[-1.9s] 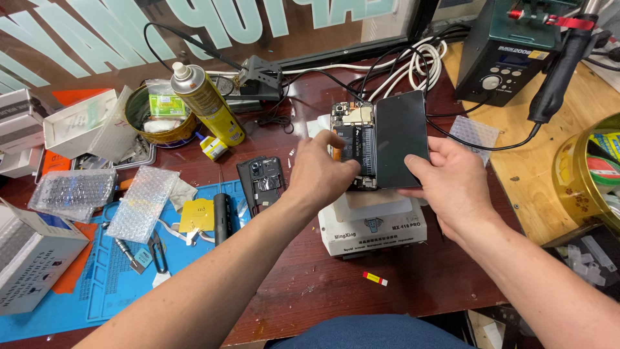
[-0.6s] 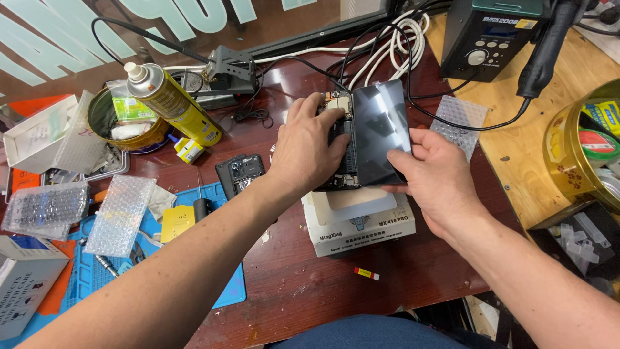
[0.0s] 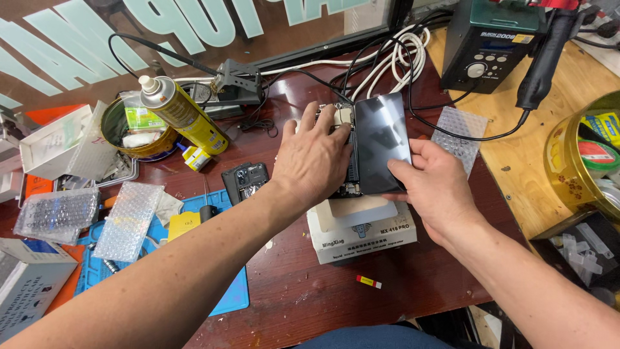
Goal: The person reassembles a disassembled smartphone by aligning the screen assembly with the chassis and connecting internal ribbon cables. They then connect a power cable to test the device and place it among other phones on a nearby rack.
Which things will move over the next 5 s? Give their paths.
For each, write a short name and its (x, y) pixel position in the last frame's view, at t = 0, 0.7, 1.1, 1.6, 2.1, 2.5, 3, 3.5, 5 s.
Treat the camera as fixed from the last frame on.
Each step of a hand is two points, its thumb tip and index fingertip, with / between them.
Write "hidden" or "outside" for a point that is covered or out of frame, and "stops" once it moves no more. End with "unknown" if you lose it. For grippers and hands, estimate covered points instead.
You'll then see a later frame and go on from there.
left hand: (348, 151)/(345, 129) (350, 152)/(345, 129) (351, 147)/(340, 126) (346, 138)/(341, 126) (343, 137)/(342, 130) (341, 133)/(337, 121) (354, 149)/(342, 129) stops
right hand: (390, 161)/(387, 149) (388, 134)/(396, 120) (389, 132)/(396, 111) stops

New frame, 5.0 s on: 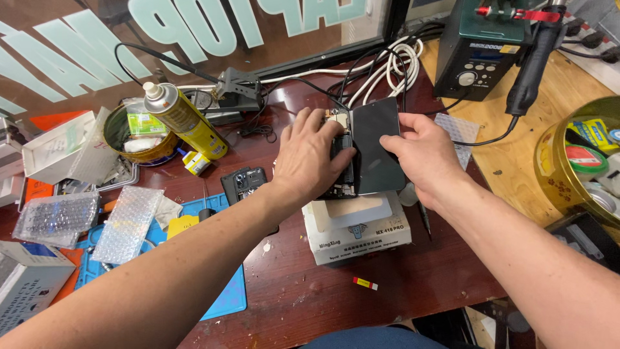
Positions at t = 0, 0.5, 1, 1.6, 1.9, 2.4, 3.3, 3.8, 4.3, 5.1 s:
left hand: (352, 154)/(338, 132) (358, 157)/(344, 131) (299, 131)/(288, 120) (308, 135)/(310, 130) (309, 137)/(304, 135) (317, 139)/(313, 135) (315, 141)/(314, 135) (316, 141)/(313, 136) stops
right hand: (384, 138)/(390, 119) (387, 140)/(394, 118) (369, 121)/(389, 98) (334, 127)/(391, 78) (335, 125)/(390, 82) (333, 122)/(388, 92) stops

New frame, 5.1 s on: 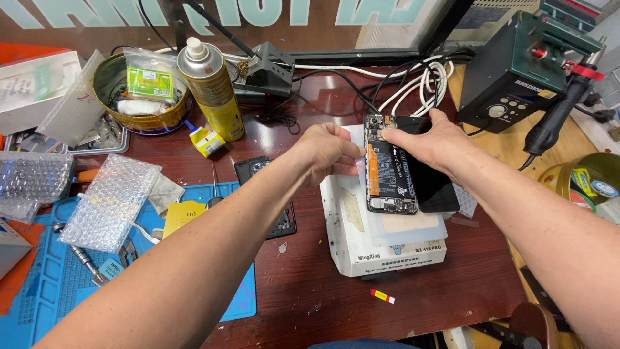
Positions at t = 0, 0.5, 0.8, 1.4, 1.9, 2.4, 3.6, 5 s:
left hand: (361, 151)/(351, 139) (360, 151)/(352, 139) (361, 152)/(352, 139) (361, 152)/(352, 139) (361, 152)/(352, 138) (362, 152)/(352, 139) (362, 152)/(352, 140) (383, 173)/(357, 174)
right hand: (383, 137)/(437, 115) (383, 138)/(437, 113) (384, 137)/(436, 115) (385, 138)/(431, 122) (384, 138)/(434, 117) (384, 138)/(434, 117) (384, 140)/(428, 124) (417, 132)/(439, 113)

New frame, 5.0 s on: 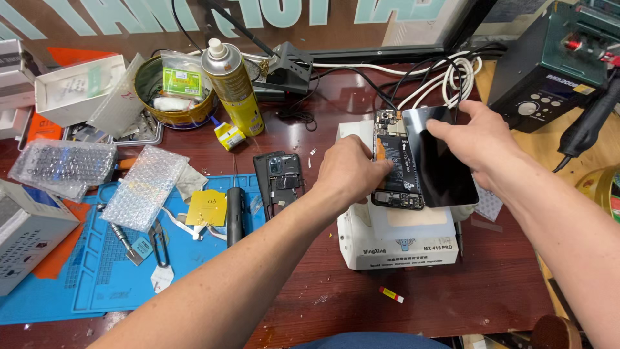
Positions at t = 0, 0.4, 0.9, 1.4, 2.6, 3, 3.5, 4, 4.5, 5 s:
opened smartphone chassis with battery: (394, 159) (396, 158) (404, 151) (325, 161) outside outside outside outside outside outside
black phone screen panel: (439, 156) (446, 158) (459, 151) (380, 153) (21, 213) outside outside (16, 228) (19, 217) outside
white cardboard box marked Glass Products: (29, 233) (29, 233) (29, 233) (29, 233) outside outside outside (58, 51) (58, 62) (75, 69)
left hand: (392, 164)/(367, 165) (398, 174)/(376, 175) (399, 164)/(399, 161) (323, 174)/(329, 169) outside outside outside outside outside outside
right hand: (430, 126)/(455, 108) (452, 131)/(446, 131) (469, 126)/(460, 119) (373, 136)/(350, 130) outside/(2, 201) outside outside (5, 214)/(17, 211) (3, 206)/(21, 200) outside

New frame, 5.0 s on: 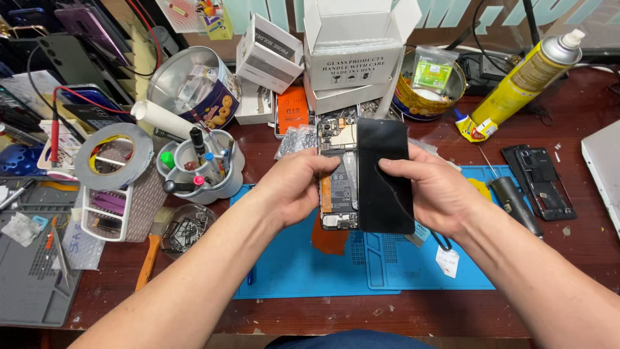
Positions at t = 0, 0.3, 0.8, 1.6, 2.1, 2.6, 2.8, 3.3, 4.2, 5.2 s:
opened smartphone chassis with battery: (338, 174) (341, 174) (355, 197) (356, 207) (351, 209) (333, 226) (322, 220) (341, 236) (388, 251) (321, 218)
black phone screen panel: (385, 176) (393, 174) (402, 198) (404, 204) (396, 206) (364, 220) (352, 213) (374, 222) (426, 238) (348, 214)
left hand: (337, 157)/(342, 152) (351, 153)/(357, 145) (367, 173)/(365, 165) (352, 186)/(361, 179) (345, 188)/(351, 183) (323, 214)/(330, 208) (310, 214)/(316, 203) (327, 234)/(326, 215) (375, 247)/(373, 230) (324, 203)/(327, 196)
right hand: (383, 162)/(370, 145) (396, 162)/(380, 149) (403, 189)/(389, 172) (403, 191)/(387, 181) (397, 195)/(382, 184) (359, 213)/(352, 202) (350, 206)/(337, 194) (369, 217)/(350, 203) (425, 234)/(402, 216) (344, 212)/(338, 197)

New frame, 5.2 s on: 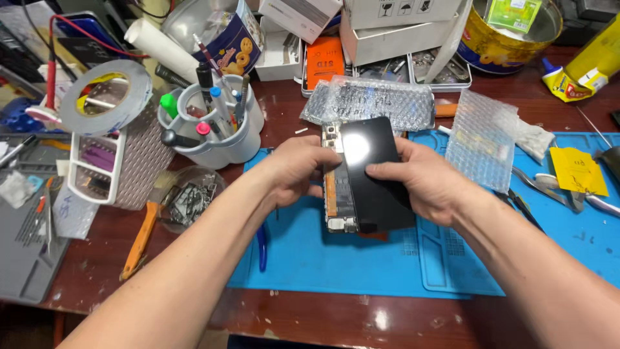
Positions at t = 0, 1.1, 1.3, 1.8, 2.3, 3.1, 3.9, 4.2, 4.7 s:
opened smartphone chassis with battery: (339, 179) (333, 176) (334, 174) (340, 177) (341, 183) (356, 201) (349, 232) (347, 233) (344, 233)
black phone screen panel: (376, 174) (370, 169) (370, 168) (384, 177) (390, 181) (388, 198) (376, 228) (370, 231) (367, 227)
left hand: (343, 160)/(348, 154) (324, 150)/(323, 124) (325, 152)/(320, 123) (329, 158)/(329, 128) (330, 165)/(331, 130) (340, 180)/(339, 160) (355, 263)/(352, 238) (343, 237)/(349, 229) (340, 242)/(346, 237)
right hand: (370, 170)/(363, 154) (362, 150)/(363, 141) (364, 151)/(365, 141) (376, 164)/(388, 148) (398, 168)/(398, 147) (395, 185)/(407, 170) (375, 262)/(375, 240) (371, 264)/(366, 252) (369, 262)/(365, 253)

